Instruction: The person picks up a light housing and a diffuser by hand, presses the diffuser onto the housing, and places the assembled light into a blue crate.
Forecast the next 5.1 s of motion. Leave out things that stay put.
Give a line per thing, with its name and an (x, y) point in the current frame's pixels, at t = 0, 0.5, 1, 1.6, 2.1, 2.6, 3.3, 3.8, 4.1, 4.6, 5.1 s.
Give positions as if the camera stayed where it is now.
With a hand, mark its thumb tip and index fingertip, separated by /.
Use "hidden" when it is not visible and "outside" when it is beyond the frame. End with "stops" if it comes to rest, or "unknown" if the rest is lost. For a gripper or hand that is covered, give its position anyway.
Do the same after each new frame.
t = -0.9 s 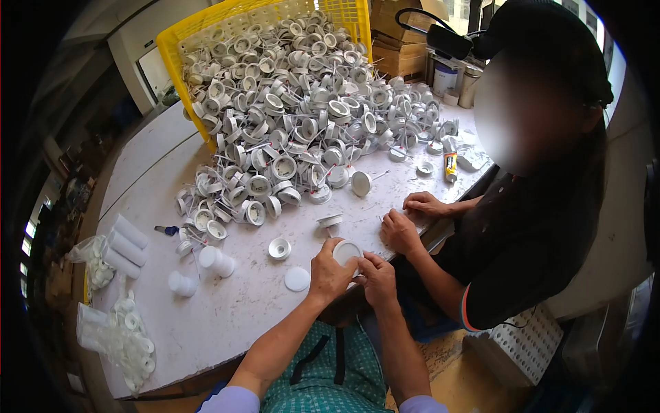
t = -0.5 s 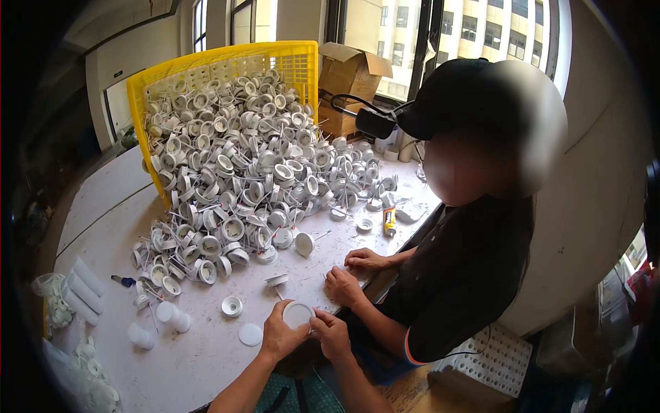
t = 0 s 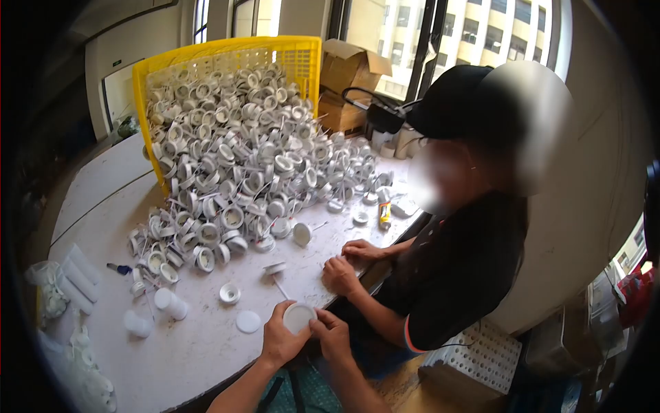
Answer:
round white light housing with diffuser and wire: (299, 318) (285, 326) (274, 331) (269, 343) (274, 342) (255, 350) (220, 376) (211, 383) (212, 390) (207, 403) outside
left hand: (310, 324)/(293, 303) (293, 335)/(277, 314) (261, 329)/(278, 320) (263, 351)/(280, 330) (267, 336)/(280, 332) (235, 324)/(266, 340) (198, 336)/(240, 365) (190, 345)/(230, 375) (193, 354)/(226, 384) (184, 370)/(220, 394) outside
right hand: (311, 320)/(309, 309) (296, 328)/(294, 323) (295, 331)/(289, 323) (275, 362)/(280, 332) (277, 356)/(284, 335) (259, 365)/(265, 347) (232, 393)/(232, 377) (225, 404)/(220, 381) (225, 409)/(204, 385) outside/(200, 400) outside/(204, 410)

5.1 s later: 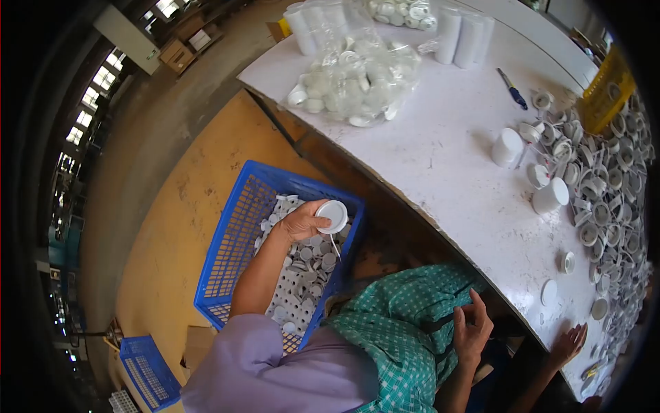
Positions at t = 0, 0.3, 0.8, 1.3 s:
round white light housing with diffuser and wire: (331, 217) (286, 255) (298, 283) (301, 289)
left hand: (331, 223)/(341, 211) (290, 255)/(288, 250) (295, 279)/(295, 279) (297, 283)/(298, 287)
right hand: (458, 309)/(473, 291) (440, 292)/(449, 275) (425, 276)/(429, 257) (419, 267)/(421, 250)

